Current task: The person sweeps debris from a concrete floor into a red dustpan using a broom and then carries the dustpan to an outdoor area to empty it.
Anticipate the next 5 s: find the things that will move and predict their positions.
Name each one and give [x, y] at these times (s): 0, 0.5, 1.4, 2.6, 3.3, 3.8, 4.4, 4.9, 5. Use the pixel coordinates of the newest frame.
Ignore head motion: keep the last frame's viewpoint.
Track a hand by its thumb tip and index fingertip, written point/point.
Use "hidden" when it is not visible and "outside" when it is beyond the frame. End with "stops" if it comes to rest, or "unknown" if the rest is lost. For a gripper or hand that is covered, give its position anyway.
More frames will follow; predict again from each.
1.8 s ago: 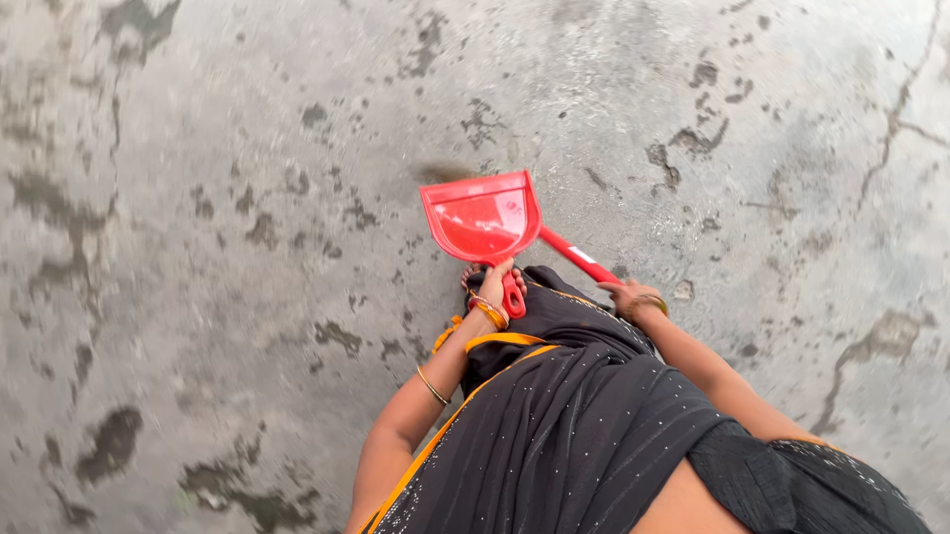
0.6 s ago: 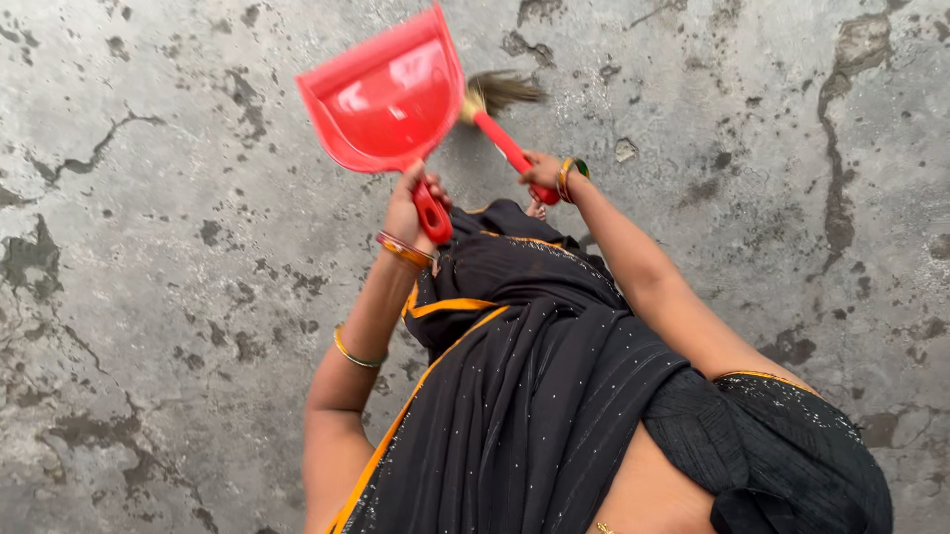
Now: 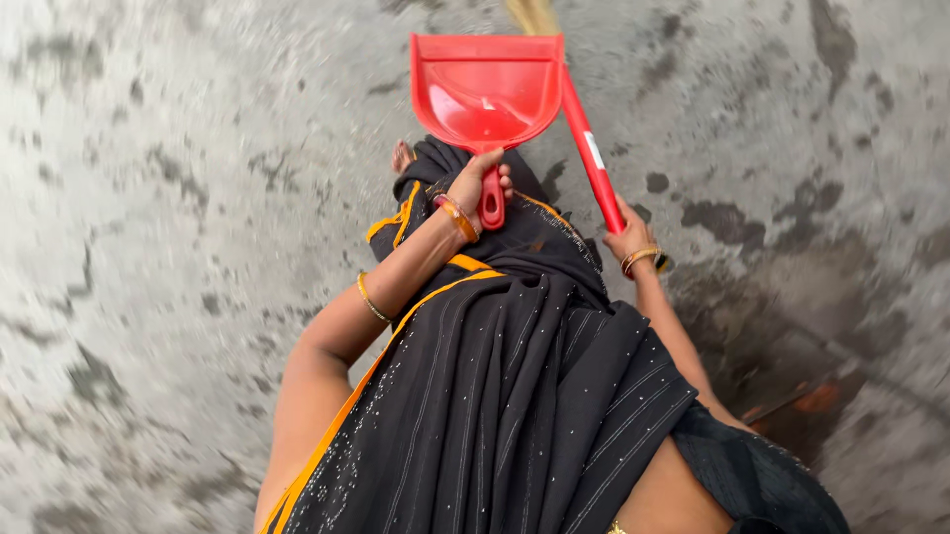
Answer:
red plastic dustpan: [487, 101] [583, 79] outside outside outside outside outside outside outside
grass broom with red handle: [567, 89] [711, 251] [696, 53] outside outside outside outside outside outside
left hand: [500, 149]/[493, 156] [572, 138]/[566, 139] [696, 28]/[688, 34] outside outside outside outside outside outside
right hand: [605, 236]/[618, 190] [642, 280]/[655, 277] [676, 167]/[705, 121] [850, 32]/outside outside outside outside outside outside

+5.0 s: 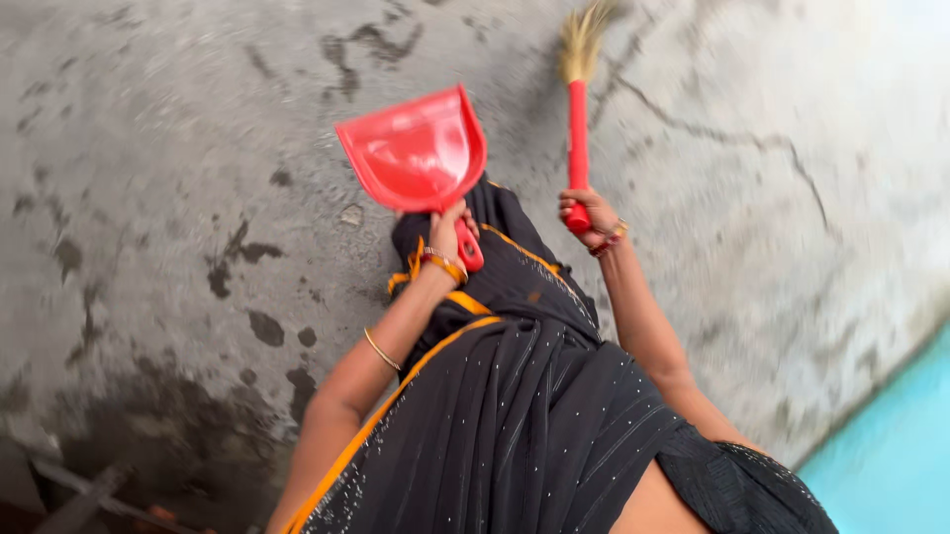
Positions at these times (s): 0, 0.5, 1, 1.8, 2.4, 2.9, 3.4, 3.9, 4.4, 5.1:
red plastic dustpan: [417, 154] [387, 295] [490, 345] [556, 305] [605, 215] [562, 223] [481, 189] [442, 206] [358, 213] [273, 47]
grass broom with red handle: [577, 101] [410, 87] [486, 381] [599, 172] outside [559, 282] [541, 59] [445, 23] [439, 230] outside
left hand: [461, 202]/[455, 202] [437, 299]/[442, 299] [529, 342]/[534, 340] [581, 296]/[591, 296] [635, 208]/[650, 209] [594, 199]/[611, 199] [520, 170]/[543, 173] [473, 182]/[485, 180] [381, 177]/[396, 171] [327, 44]/[339, 47]
right hand: [568, 191]/[570, 185] [503, 198]/[503, 165] [555, 318]/[544, 307] [711, 176]/[687, 170] [669, 99]/[659, 60] [621, 193]/[599, 193] [635, 71]/[630, 57] [530, 88]/[518, 72] [449, 105]/[433, 109] outside

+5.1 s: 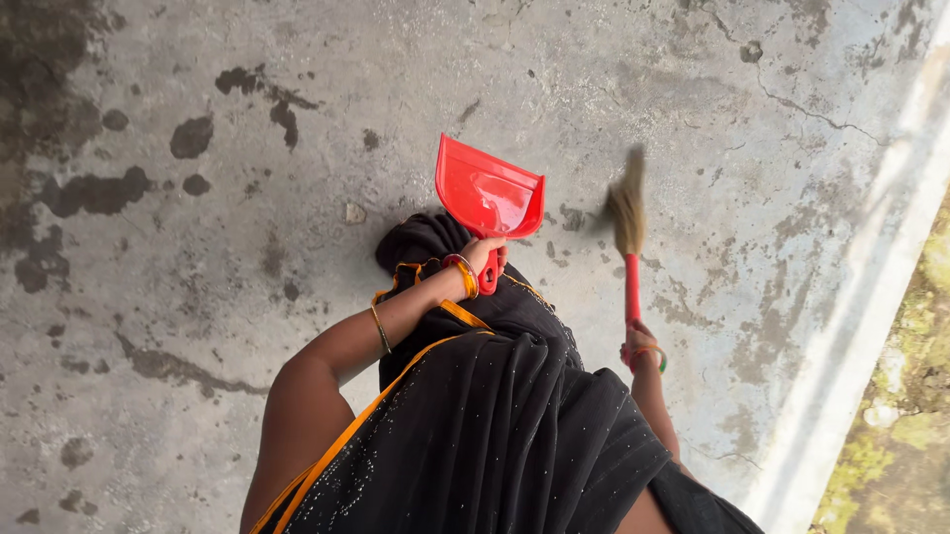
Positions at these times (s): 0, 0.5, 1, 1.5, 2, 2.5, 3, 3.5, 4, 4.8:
red plastic dustpan: [488, 194] [512, 132] [465, 26] outside outside outside outside outside outside outside
grass broom with red handle: [631, 258] [569, 119] [394, 101] outside [696, 23] outside outside outside outside outside
left hand: [501, 238]/[501, 248] [525, 170]/[523, 187] [480, 65]/[481, 82] [462, 14]/[463, 30] outside outside outside outside outside outside
right hand: [626, 321]/[635, 310] [562, 230]/[570, 205] [512, 138]/[508, 139] [623, 75]/[621, 67] [689, 30]/[682, 45] outside outside outside outside outside

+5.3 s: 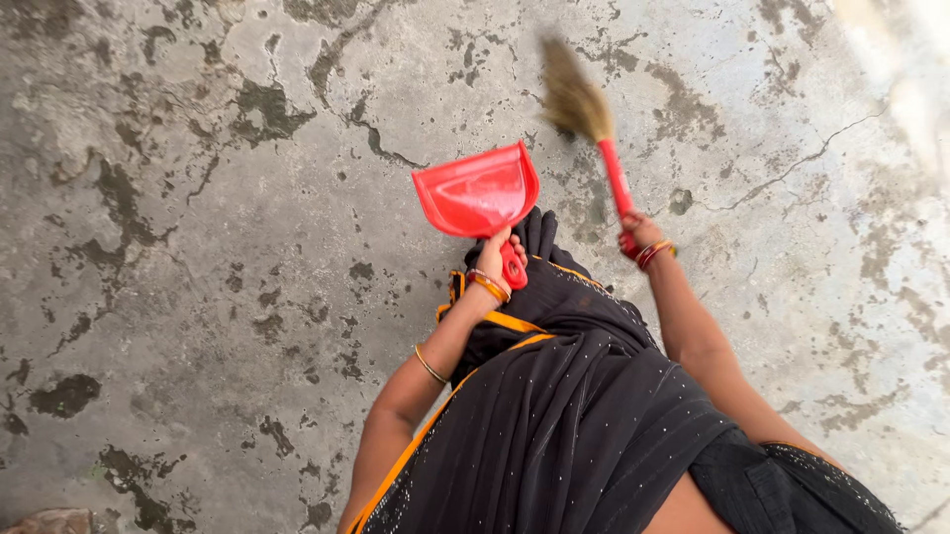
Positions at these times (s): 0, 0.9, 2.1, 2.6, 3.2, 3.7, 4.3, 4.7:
red plastic dustpan: [479, 196] [453, 46] outside outside outside outside [896, 38] [879, 94]
grass broom with red handle: [604, 142] [492, 108] outside outside [591, 111] [810, 12] [703, 168] [518, 195]
left hand: [506, 227]/[509, 236] [477, 87]/[477, 95] outside outside outside outside [856, 12]/[845, 6] [848, 57]/[840, 53]
right hand: [618, 213]/[617, 202] [545, 135]/[527, 129] [680, 16]/[669, 6] [724, 38]/[751, 52] [534, 44]/[527, 60] [700, 46]/[719, 63] [582, 81]/[567, 102] [543, 115]/[521, 126]

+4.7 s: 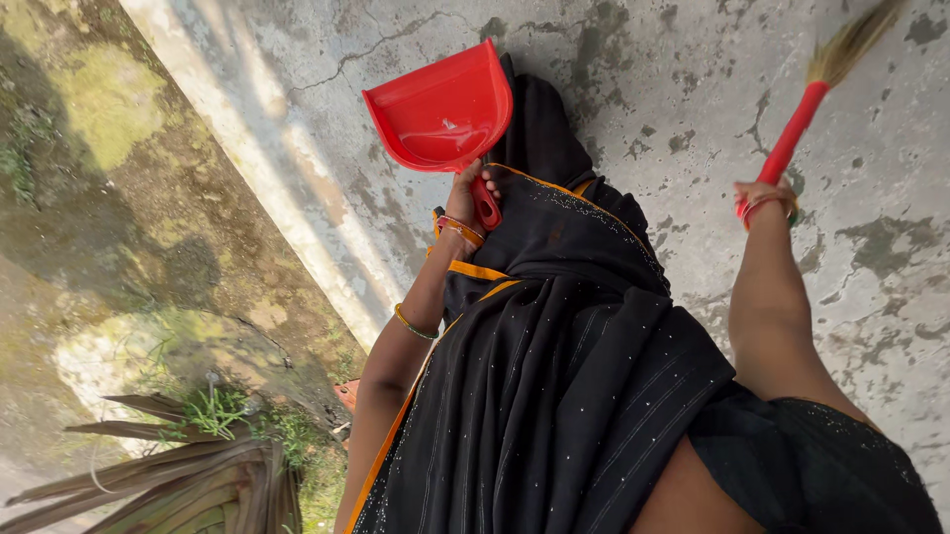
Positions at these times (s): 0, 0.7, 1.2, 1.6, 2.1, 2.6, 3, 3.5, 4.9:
red plastic dustpan: [442, 116] [331, 34] outside outside outside outside outside outside outside
grass broom with red handle: [815, 92] [419, 72] outside outside outside outside outside outside outside
left hand: [475, 162]/[477, 168] [366, 80]/[377, 98] [339, 25]/[349, 45] outside outside outside outside outside outside
right hand: [732, 179]/[758, 174] [481, 96]/[448, 75] [591, 97]/[591, 78] [647, 16]/[658, 11] outside outside outside outside outside

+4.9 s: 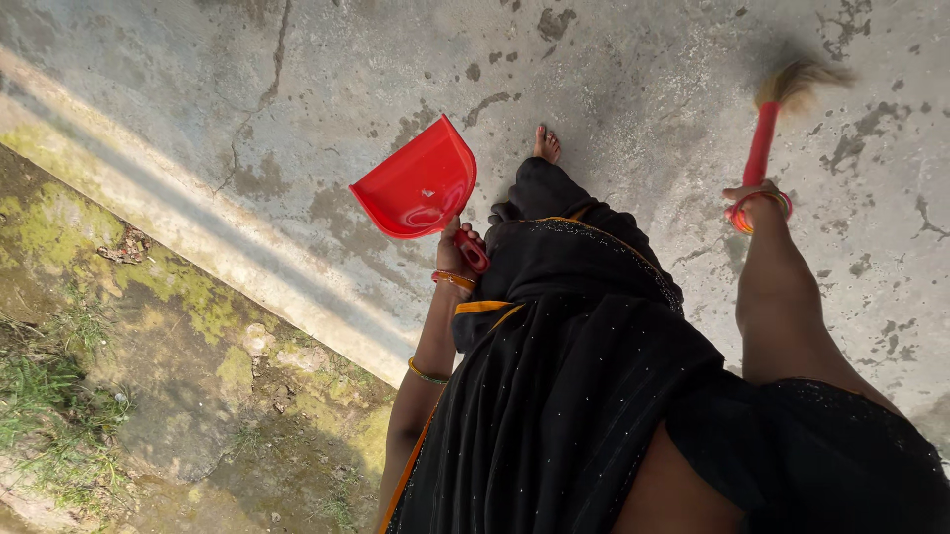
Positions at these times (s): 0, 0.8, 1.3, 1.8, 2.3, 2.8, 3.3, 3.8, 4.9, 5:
red plastic dustpan: [419, 187] [438, 58] outside outside outside outside outside outside outside outside
grass broom with red handle: [767, 113] [503, 91] outside outside outside outside outside outside outside outside
left hand: [455, 219]/[461, 226] [470, 104]/[477, 116] outside/[430, 11] outside outside outside outside outside outside outside
right hand: [718, 188]/[742, 185] [623, 130]/[608, 110] [649, 29]/[679, 7] outside outside outside outside outside outside outside

